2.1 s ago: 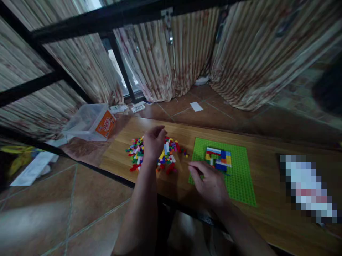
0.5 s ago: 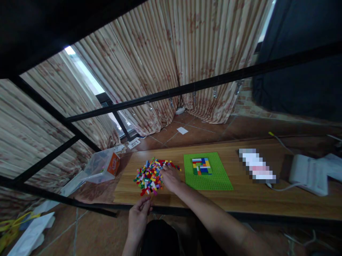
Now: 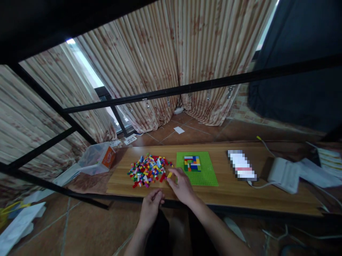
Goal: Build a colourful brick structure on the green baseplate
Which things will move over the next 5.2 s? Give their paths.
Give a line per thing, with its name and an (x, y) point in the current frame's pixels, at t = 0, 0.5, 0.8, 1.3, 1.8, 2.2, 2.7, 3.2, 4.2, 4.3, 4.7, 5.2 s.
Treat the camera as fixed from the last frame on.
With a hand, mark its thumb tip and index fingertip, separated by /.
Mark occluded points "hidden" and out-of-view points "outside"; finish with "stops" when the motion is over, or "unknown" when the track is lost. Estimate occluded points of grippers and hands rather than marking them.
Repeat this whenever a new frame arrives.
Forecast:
small yellow brick: (170, 175) (179, 171) (183, 169) (191, 166) stops
left hand: (165, 191)/(164, 191) (196, 178)/(194, 179) (193, 169)/(193, 170) (190, 167)/(194, 169) (190, 169)/(193, 166) (191, 170)/(193, 165) (187, 170)/(189, 166) (191, 166)/(190, 168) (191, 165)/(188, 168) (190, 163)/(188, 168) (191, 164)/(187, 169) (185, 160)/(185, 167)
right hand: (169, 179)/(167, 171) (194, 186)/(190, 174) (193, 175)/(190, 168) (193, 170)/(191, 163) (193, 163)/(195, 159) (193, 163)/(197, 157) (199, 159)/(198, 157) (191, 159)/(200, 154) (195, 157)/(197, 155) (198, 155)/(198, 155) stops

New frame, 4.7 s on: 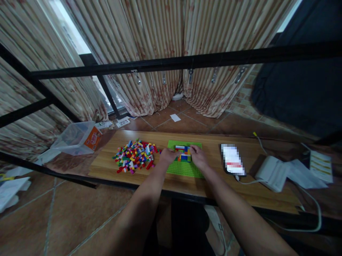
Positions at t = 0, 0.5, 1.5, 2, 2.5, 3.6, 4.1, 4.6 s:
left hand: (181, 154)/(175, 159) (175, 150)/(175, 156) (170, 155)/(171, 159) (171, 157)/(172, 160) (174, 161)/(175, 157) (149, 167)/(149, 157) (125, 162)/(128, 155) (127, 162)/(133, 154)

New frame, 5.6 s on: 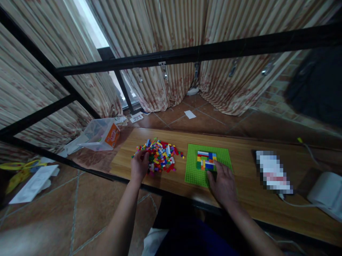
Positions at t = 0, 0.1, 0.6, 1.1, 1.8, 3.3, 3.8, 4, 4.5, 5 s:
small red brick: hidden (153, 152) (199, 161) (200, 163) (198, 164) (201, 164) stops
left hand: (149, 154)/(150, 153) (157, 156)/(157, 155) (197, 162)/(199, 159) (197, 162)/(201, 161) (196, 167)/(202, 162) (199, 167)/(202, 165) (199, 167)/(201, 165) (198, 167)/(200, 165) (199, 164)/(201, 163) (199, 163)/(201, 162)

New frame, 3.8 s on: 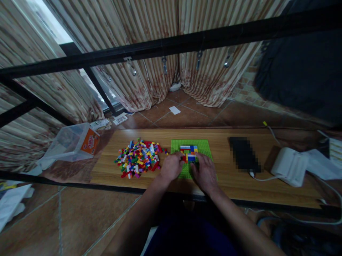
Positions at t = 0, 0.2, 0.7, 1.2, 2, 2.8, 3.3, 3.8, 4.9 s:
left hand: (182, 162)/(184, 160) (181, 162)/(184, 159) (182, 159)/(184, 157) (182, 158)/(184, 157) (184, 154)/(183, 157) (184, 155)/(183, 157) (153, 171)/(156, 170) (154, 171)/(155, 169) (160, 174)/(162, 174)
right hand: (193, 164)/(194, 154) (193, 164)/(194, 154) (193, 164)/(195, 154) (193, 164)/(194, 154) (193, 164)/(194, 153) (192, 165)/(194, 154) (192, 166)/(195, 155) (192, 166)/(195, 155) (162, 172)/(162, 174)

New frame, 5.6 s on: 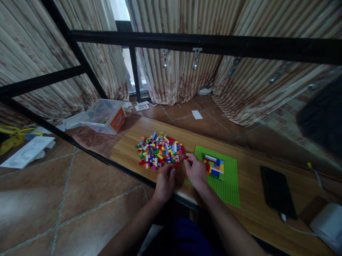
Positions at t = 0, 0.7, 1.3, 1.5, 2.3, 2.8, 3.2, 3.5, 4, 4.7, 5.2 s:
long red brick: (176, 166) (193, 175) (209, 180) (214, 174) (214, 172) (212, 172) (213, 172) (215, 173) hidden hidden hidden
left hand: (175, 169)/(177, 168) (194, 180)/(197, 176) (203, 178)/(205, 182) (203, 175)/(206, 172) (207, 179)/(208, 168) (206, 180)/(207, 169) (206, 181)/(207, 170) (200, 178)/(202, 169) (165, 171)/(166, 168) (160, 164)/(161, 164) (200, 174)/(199, 172)
right hand: (186, 159)/(184, 156) (196, 180)/(192, 170) (215, 184)/(210, 182) (220, 177)/(216, 176) (224, 173)/(223, 174) (220, 170)/(222, 173) (219, 170)/(221, 173) (227, 169)/(225, 169) (212, 172)/(214, 161) (214, 175)/(215, 164) (217, 174)/(216, 165)

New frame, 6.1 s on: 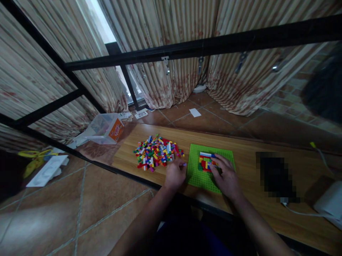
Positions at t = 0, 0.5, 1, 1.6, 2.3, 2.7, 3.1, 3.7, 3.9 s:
small purple brick: (184, 164) (164, 163) hidden hidden hidden hidden hidden hidden hidden
left hand: (184, 167)/(186, 167) (166, 163)/(167, 161) (139, 168)/(136, 161) (160, 172)/(153, 161) (155, 169)/(154, 163) (153, 172)/(154, 163) (157, 171)/(158, 163) (155, 159)/(154, 152) (146, 153)/(146, 148)

